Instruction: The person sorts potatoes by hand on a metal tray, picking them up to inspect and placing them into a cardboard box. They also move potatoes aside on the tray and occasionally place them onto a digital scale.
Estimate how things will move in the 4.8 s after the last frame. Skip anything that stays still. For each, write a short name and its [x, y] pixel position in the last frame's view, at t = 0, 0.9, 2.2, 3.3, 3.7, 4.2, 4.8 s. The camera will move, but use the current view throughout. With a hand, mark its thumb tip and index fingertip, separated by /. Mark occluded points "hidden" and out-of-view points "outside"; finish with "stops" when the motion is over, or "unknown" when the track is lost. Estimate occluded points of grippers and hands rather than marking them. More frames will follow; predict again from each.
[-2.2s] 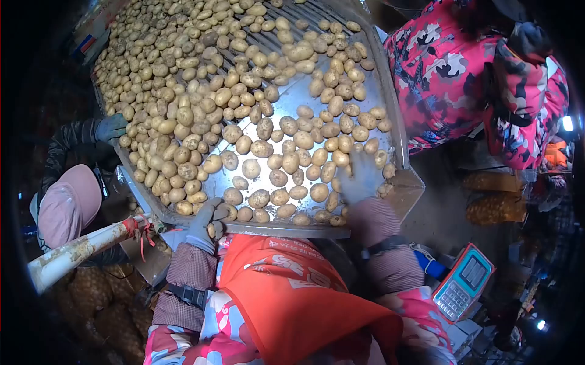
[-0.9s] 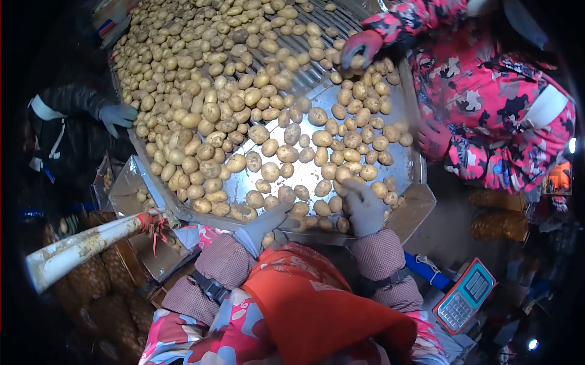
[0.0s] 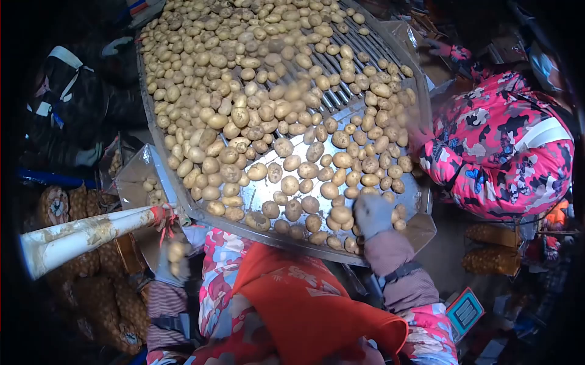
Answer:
handful of yellow potatoes: hidden hidden hidden [268, 243] [268, 243] [285, 240] [215, 266]
left hand: [168, 242]/[181, 238] [183, 252]/[186, 243] [143, 247]/[154, 244] [276, 228]/[288, 219] [293, 233]/[299, 220] [304, 245]/[311, 219] [211, 248]/[221, 245]
right hand: [362, 203]/[363, 196] [322, 173]/[327, 152] [363, 173]/[369, 162] [388, 147]/[398, 137] [380, 179]/[385, 177] [327, 178]/[324, 171] [325, 164]/[322, 152]

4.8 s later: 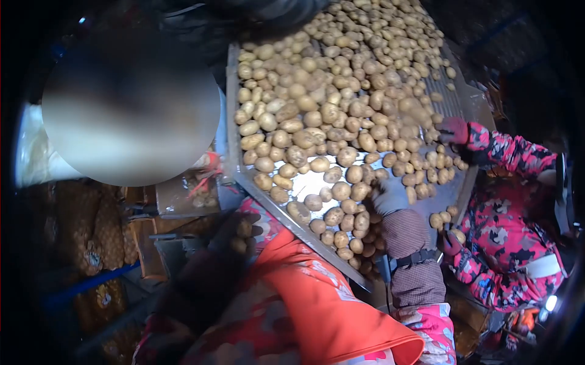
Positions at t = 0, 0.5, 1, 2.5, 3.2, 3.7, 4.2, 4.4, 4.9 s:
round brownish potato: hidden hidden hidden hidden [416, 210] [400, 211] [359, 244] [351, 237] [348, 233]
left hand: [246, 218]/[256, 219] [169, 190]/[165, 185] [258, 246]/[267, 235] [297, 190]/[306, 199] [298, 190]/[308, 202] [308, 196]/[318, 209] [361, 227]/[372, 240] [359, 227]/[369, 235] [350, 254]/[365, 237]
right hand: [382, 189]/[385, 177] [364, 201]/[371, 184] [343, 223]/[348, 206] [429, 213]/[437, 205] [400, 231]/[410, 219] [400, 212]/[404, 201] [365, 238]/[368, 228] [372, 234]/[368, 225] [346, 237]/[351, 221]

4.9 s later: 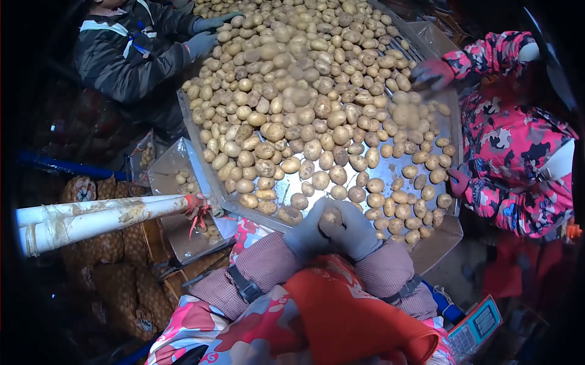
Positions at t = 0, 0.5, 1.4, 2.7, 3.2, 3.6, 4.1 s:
round yellow potato: hidden hidden hidden hidden [388, 181] [229, 251] hidden
left hand: [344, 237]/[350, 215] [331, 216]/[345, 217] [200, 229]/[220, 229] [185, 235]/[191, 233] [276, 226]/[293, 228] [225, 242]/[237, 241] [184, 251]/[199, 250]
right hand: [327, 222]/[330, 205] [322, 228]/[324, 213] [392, 177]/[401, 169] [421, 162]/[423, 150] [384, 193]/[390, 175] [352, 237]/[347, 229] [370, 214]/[367, 208]

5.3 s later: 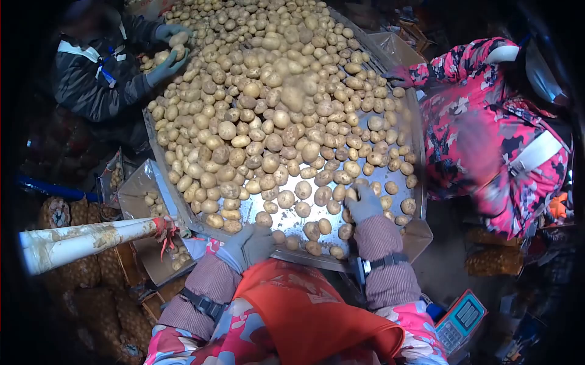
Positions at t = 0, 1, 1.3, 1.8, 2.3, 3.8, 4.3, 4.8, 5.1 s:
pair of oblong potatoes: hidden [236, 256] [155, 262] hidden hidden hidden hidden hidden hidden
round tan potato: hidden hidden hidden hidden hidden [192, 253] [157, 281] hidden hidden
left hand: [253, 225]/[273, 229] [247, 250]/[254, 247] [151, 252]/[158, 245] [193, 253]/[211, 252] [241, 248]/[245, 239] [198, 265]/[198, 255] [148, 274]/[149, 269] [141, 277]/[144, 272] [212, 242]/[230, 248]
right hand: [353, 196]/[359, 182] [275, 240]/[272, 231] [361, 204]/[358, 197] [298, 184]/[289, 164] [284, 154]/[285, 134] [240, 257]/[227, 234] [285, 254]/[273, 244] [391, 216]/[390, 208] [365, 172]/[374, 160]

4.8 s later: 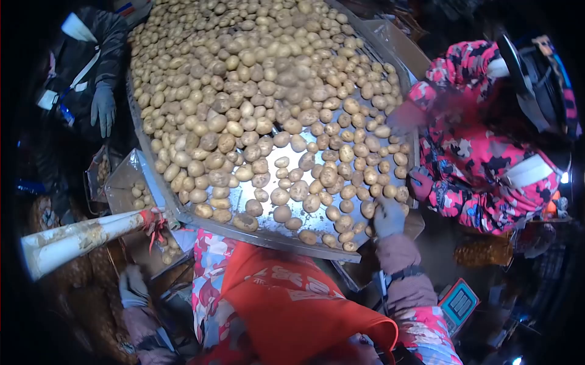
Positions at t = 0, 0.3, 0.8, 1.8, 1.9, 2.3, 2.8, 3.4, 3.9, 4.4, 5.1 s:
handful of small potatoes: hidden hidden hidden hidden hidden hidden hidden [252, 236] [252, 245] [191, 285] hidden
left hand: [133, 271]/[136, 266] [201, 234]/[220, 239] [229, 205]/[244, 213] [232, 206]/[248, 213] [230, 204]/[249, 211] [231, 206]/[249, 212] [259, 233]/[258, 221] [249, 214]/[261, 218] [253, 224]/[267, 227] [186, 273]/[192, 273] [217, 236]/[230, 237]
right hand: [382, 206]/[382, 197] [357, 160]/[367, 148] [332, 221]/[333, 209] [337, 216]/[337, 209] [344, 201]/[343, 190] [290, 181]/[279, 172] [289, 186]/[283, 177] [311, 169]/[316, 152] [320, 220]/[320, 209] [351, 189]/[354, 169] [355, 187]/[363, 171]

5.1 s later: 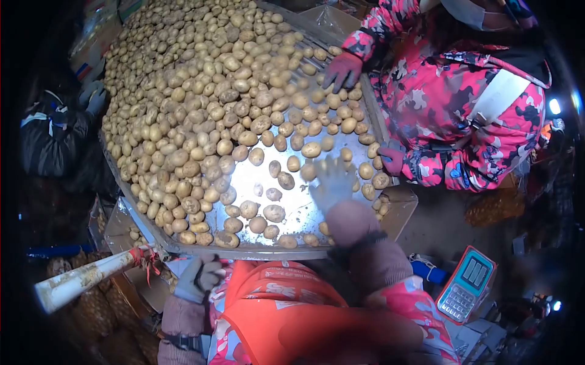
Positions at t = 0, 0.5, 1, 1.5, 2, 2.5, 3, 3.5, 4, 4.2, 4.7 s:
left hand: [199, 259]/[213, 257] [211, 231]/[225, 232] [211, 229]/[226, 229] [213, 228]/[227, 231] [216, 229]/[233, 229] [168, 269]/[178, 267] [176, 273]/[194, 273] [208, 228]/[224, 231] stops
right hand: [321, 181]/[324, 163] [329, 143]/[333, 127] [334, 228]/[332, 215] [293, 169]/[298, 152] [280, 185]/[291, 163] [339, 169]/[342, 165] [309, 185]/[310, 165] [263, 230]/[256, 215] [350, 201]/[350, 185] [299, 213]/[290, 205] [324, 140]/[328, 137]

